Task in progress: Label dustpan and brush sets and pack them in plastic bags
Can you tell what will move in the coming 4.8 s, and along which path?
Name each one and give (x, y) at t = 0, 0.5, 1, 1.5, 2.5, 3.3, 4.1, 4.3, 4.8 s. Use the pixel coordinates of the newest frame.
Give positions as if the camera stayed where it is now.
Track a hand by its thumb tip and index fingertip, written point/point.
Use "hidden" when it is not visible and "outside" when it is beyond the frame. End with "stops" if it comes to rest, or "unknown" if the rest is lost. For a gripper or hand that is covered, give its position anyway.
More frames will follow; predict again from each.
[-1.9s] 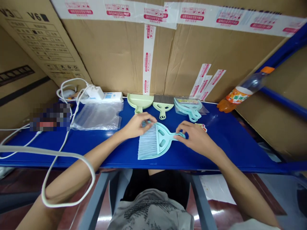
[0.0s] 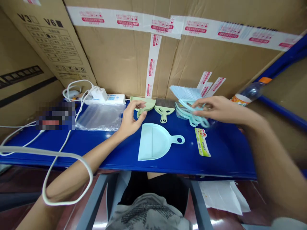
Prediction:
light blue hand brush: (187, 98) (167, 104) (164, 105) (165, 107) stops
light blue dustpan: (156, 141) (156, 141) (156, 141) (156, 144) (141, 102) (143, 103) (145, 104) (145, 104) (148, 104)
left hand: (146, 111)/(146, 104) (151, 120)/(155, 120) (147, 116)/(151, 118) (143, 118)/(141, 115) (141, 120)/(136, 105) (144, 120)/(142, 116) (144, 120)/(141, 116) (144, 121)/(141, 113) (146, 111)/(140, 108)
right hand: (191, 113)/(192, 111) (164, 112)/(163, 111) (163, 112)/(163, 108) (176, 145)/(173, 148) (133, 107)/(140, 106) (163, 122)/(163, 120) (162, 121)/(162, 122) (163, 117)/(167, 114) (188, 118)/(199, 108)

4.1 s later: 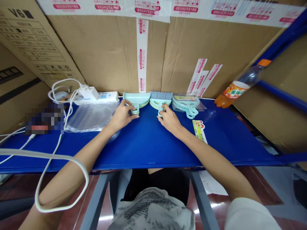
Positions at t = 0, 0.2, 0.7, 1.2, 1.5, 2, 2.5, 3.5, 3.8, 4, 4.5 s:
light blue hand brush: hidden hidden (184, 102) (203, 86) (178, 88) (156, 104) (153, 109) (141, 107) (157, 130) (160, 135) (158, 141)
light blue dustpan: hidden hidden (185, 104) (203, 89) (178, 92) (156, 108) (154, 112) (141, 112) (157, 134) (160, 139) (158, 146)
yellow-green label card: (185, 98) (185, 98) (184, 98) (195, 84) (168, 87) (145, 104) (141, 109) (129, 105) (148, 124) (151, 130) (151, 136)
clear plastic bag: (187, 103) (187, 103) (185, 102) (201, 88) (176, 90) (153, 105) (150, 109) (187, 96) (211, 81) (156, 89) (93, 113)
left hand: (139, 116)/(135, 113) (139, 117)/(136, 110) (139, 107)/(134, 104) (131, 101)/(130, 101) (133, 100)/(131, 97) (139, 104)/(136, 102) (137, 103)/(133, 106) (131, 97)/(130, 102) (150, 117)/(147, 118) (154, 121)/(153, 123) (153, 125)/(152, 123)
right hand: (158, 116)/(158, 117) (158, 111)/(162, 108) (184, 110)/(195, 99) (223, 87)/(222, 86) (199, 92)/(201, 89) (175, 104)/(177, 99) (171, 107)/(173, 102) (207, 87)/(202, 90) (226, 73)/(226, 69) (162, 78)/(163, 70) (112, 103)/(106, 98)

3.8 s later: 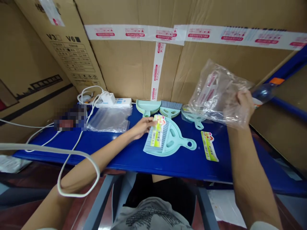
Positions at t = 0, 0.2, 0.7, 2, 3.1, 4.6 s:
light blue hand brush: (166, 137) (168, 142) (166, 148) hidden (170, 140) (168, 141)
light blue dustpan: (166, 141) (168, 146) (165, 153) hidden (169, 145) (168, 145)
yellow-green label card: (157, 131) (160, 136) (158, 142) hidden (203, 109) hidden
clear plastic bag: (220, 96) (168, 100) (110, 115) (104, 118) (115, 118) (115, 118)
left hand: (160, 124)/(157, 125) (164, 128)/(161, 130) (162, 132)/(161, 130) unknown
right hand: (235, 90)/(235, 85) (174, 91)/(176, 83) (126, 108)/(122, 103) (109, 127)/(112, 122) (211, 104)/(213, 103) unknown

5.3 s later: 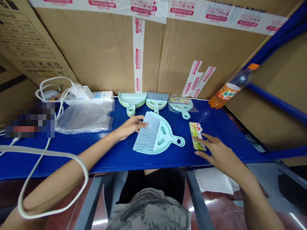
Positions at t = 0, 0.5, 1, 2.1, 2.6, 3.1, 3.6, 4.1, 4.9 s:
light blue hand brush: (158, 134) (158, 135) (157, 133) (147, 126) (162, 103) (160, 97) (152, 98) (156, 99) (156, 99)
light blue dustpan: (157, 139) (157, 139) (156, 137) (142, 131) (141, 118) (127, 111) (135, 128) (129, 104) (131, 97)
left hand: (152, 126)/(148, 124) (152, 126)/(148, 124) (151, 125)/(147, 122) (142, 109)/(141, 114) (136, 105)/(135, 111) (120, 96)/(115, 106) (135, 111)/(127, 120) (112, 95)/(117, 99) (122, 110)/(120, 99)
right hand: (199, 149)/(194, 137) (190, 129)/(204, 118) (189, 126)/(199, 116) (157, 137)/(153, 136) (167, 116)/(168, 114) (157, 104)/(156, 101) (154, 100)/(154, 98) (145, 116)/(140, 114) (126, 110)/(130, 108)

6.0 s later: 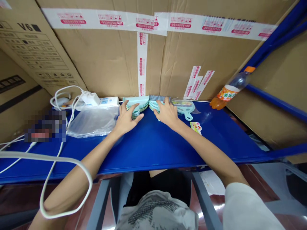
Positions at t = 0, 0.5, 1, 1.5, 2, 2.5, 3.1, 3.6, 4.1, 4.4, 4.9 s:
bagged blue dustpan and brush set: (184, 107) (184, 107) (184, 107) (184, 107) (184, 107) (184, 107) (184, 107) (184, 107) (182, 107) (191, 101) (201, 97)
left hand: (142, 115)/(138, 105) (140, 118)/(137, 113) (140, 119)/(134, 119) (140, 118)/(134, 117) (140, 118)/(135, 116) (139, 118)/(136, 115) (139, 115)/(136, 112) (141, 114)/(137, 110) (137, 109)/(135, 109) (132, 105)/(132, 105) (142, 114)/(143, 112)
right hand: (155, 109)/(157, 104) (158, 117)/(159, 111) (159, 117)/(159, 118) (158, 118)/(160, 117) (157, 119)/(158, 117) (158, 119)/(159, 117) (157, 116)/(158, 117) (166, 104)/(165, 105) (181, 117)/(188, 101) (199, 107)/(197, 99) (210, 105)/(211, 94)

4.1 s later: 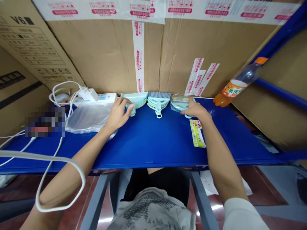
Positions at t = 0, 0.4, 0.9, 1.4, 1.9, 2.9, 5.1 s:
bagged blue dustpan and brush set: (182, 103) (191, 97) (202, 92) (193, 104) stops
left hand: (133, 105)/(132, 105) (128, 100)/(128, 101) (138, 110)/(139, 108) (149, 122)/(152, 117) (153, 123)/(155, 120) (152, 118)/(151, 113) unknown
right hand: (180, 114)/(189, 98) (200, 103)/(199, 95) (212, 101)/(213, 89) (202, 109)/(200, 102) (165, 109)/(165, 104) (155, 125)/(155, 119) (165, 107)/(167, 105)

